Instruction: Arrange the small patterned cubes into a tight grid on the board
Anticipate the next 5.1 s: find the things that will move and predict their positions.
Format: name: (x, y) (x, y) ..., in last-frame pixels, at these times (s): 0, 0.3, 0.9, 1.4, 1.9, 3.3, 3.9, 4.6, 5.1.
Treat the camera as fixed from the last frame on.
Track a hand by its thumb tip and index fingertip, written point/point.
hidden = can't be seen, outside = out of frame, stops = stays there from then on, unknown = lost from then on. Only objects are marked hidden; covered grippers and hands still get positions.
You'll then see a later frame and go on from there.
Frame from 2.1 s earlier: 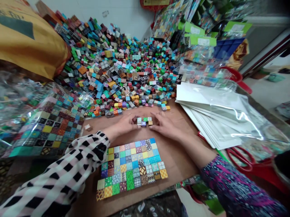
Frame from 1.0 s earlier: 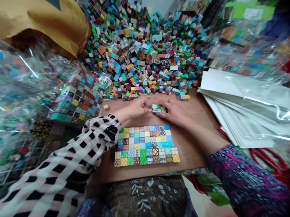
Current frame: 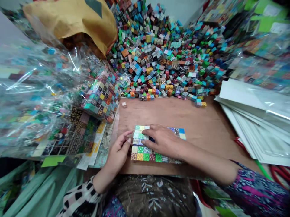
two-row block of pastel patterned cubes: hidden hidden (145, 96) (145, 96) (146, 96) (145, 108) (146, 110) stops
left hand: (132, 139)/(133, 132) (131, 139)/(133, 133) (134, 112)/(135, 107) (138, 103)/(139, 96) (142, 102)/(141, 96) (142, 112)/(144, 103) (144, 114)/(145, 106) (145, 116)/(145, 107) (145, 116)/(145, 107)
right hand: (143, 142)/(142, 136) (144, 139)/(142, 133) (151, 102)/(150, 99) (157, 92)/(154, 90) (151, 93)/(152, 92) (146, 111)/(144, 106) (148, 114)/(145, 107) (131, 95)/(129, 94) (128, 103)/(127, 104)

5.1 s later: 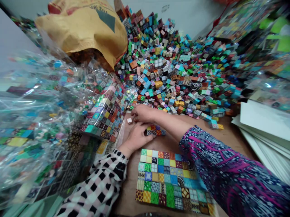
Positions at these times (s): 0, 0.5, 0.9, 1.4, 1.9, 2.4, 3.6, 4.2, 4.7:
two-row block of pastel patterned cubes: (155, 130) (150, 132) (156, 130) (157, 130) (156, 131) (158, 130) (149, 125) stops
pale pink cube: (130, 121) (148, 122) (164, 124) (164, 128) stops
orange-red patterned cube: hidden hidden hidden (169, 129) (168, 129) (168, 129) (177, 126) (180, 128) (189, 133)
short strip of pink and teal cubes: hidden hidden (131, 113) (131, 113) (131, 113) (131, 113) (137, 112) (139, 112) hidden
left hand: (153, 135)/(154, 124) (155, 135)/(154, 124) (154, 135)/(155, 126) (155, 135)/(155, 126) (156, 135)/(156, 126) (155, 133)/(159, 126) (137, 113)/(132, 113) (138, 114)/(136, 114) unknown

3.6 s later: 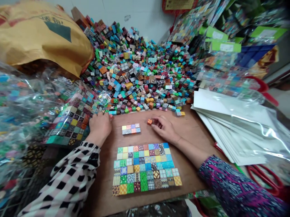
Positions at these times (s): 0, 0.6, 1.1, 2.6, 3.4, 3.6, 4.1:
orange-red patterned cube: (150, 122) (153, 122) (160, 125) (156, 128) (156, 126) hidden hidden
strip of light blue cubes: (178, 112) (178, 112) (178, 113) (176, 117) (175, 118) (173, 124) (177, 129)
yellow patterned cube: (183, 114) (183, 114) (183, 114) (183, 114) (182, 124) hidden hidden
right hand: (153, 125)/(151, 120) (151, 124)/(150, 122) (174, 117)/(174, 113) (154, 129)/(157, 129) (175, 124)/(175, 118) (173, 129)/(171, 121) (176, 133)/(174, 126)

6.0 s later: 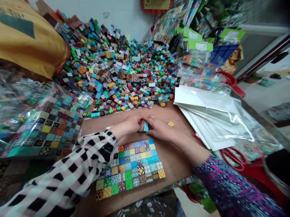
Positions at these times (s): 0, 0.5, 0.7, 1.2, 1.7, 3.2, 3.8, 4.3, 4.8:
orange-red patterned cube: (141, 122) (144, 122) (145, 122) (146, 122) (146, 125) (132, 159) (128, 159) (132, 160) (131, 159)
short strip of pink and teal cubes: (141, 125) (141, 126) (141, 126) (142, 124) hidden (125, 161) stops
strip of light blue cubes: (146, 127) (144, 128) (145, 129) (146, 127) (146, 129) (128, 168) (125, 168) (128, 168) (128, 169)
right hand: (147, 132)/(140, 120) (143, 135)/(140, 125) (145, 136)/(144, 125) (151, 131)/(144, 122) (148, 131)/(144, 126) (130, 169)/(125, 161) (128, 178)/(125, 161) (135, 168)/(130, 158) (133, 171)/(128, 158)

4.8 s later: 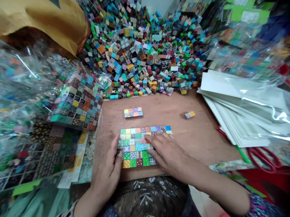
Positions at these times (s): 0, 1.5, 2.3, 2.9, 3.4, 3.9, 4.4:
two-row block of pastel patterned cubes: (133, 113) (133, 113) (134, 113) (133, 115) (132, 116) (130, 122) (128, 132)
yellow patterned cube: (192, 114) (185, 116) (146, 113) (144, 115) hidden hidden hidden
gray-purple patterned cube: (188, 115) (181, 117) (145, 109) hidden hidden hidden hidden
left hand: (121, 154)/(117, 136) (125, 124)/(126, 117) (126, 119)/(125, 109) (126, 120)/(126, 111) (126, 121)/(126, 112) (124, 126)/(125, 116) (118, 135)/(119, 126)
right hand: (149, 149)/(144, 138) (182, 117)/(180, 118) (147, 118)/(140, 110) (142, 118)/(138, 112) (137, 120)/(135, 113) (136, 126)/(135, 120) (132, 135)/(131, 129)

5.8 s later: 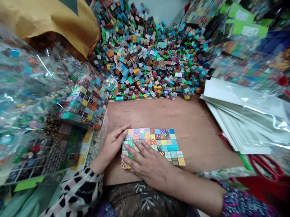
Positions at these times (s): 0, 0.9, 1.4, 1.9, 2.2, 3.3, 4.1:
maroon and gray patterned cube piece: hidden hidden hidden hidden hidden (154, 110) (154, 124)
left hand: (128, 131)/(130, 125) (140, 134)/(145, 128) (140, 134)/(145, 127) (128, 107)/(129, 103) (125, 103)/(122, 99) stops
right hand: (133, 169)/(122, 157) (140, 168)/(129, 155) (138, 169)/(128, 155) (166, 118)/(162, 115) (154, 108)/(152, 107) (155, 116)/(149, 107) (154, 130)/(151, 122)

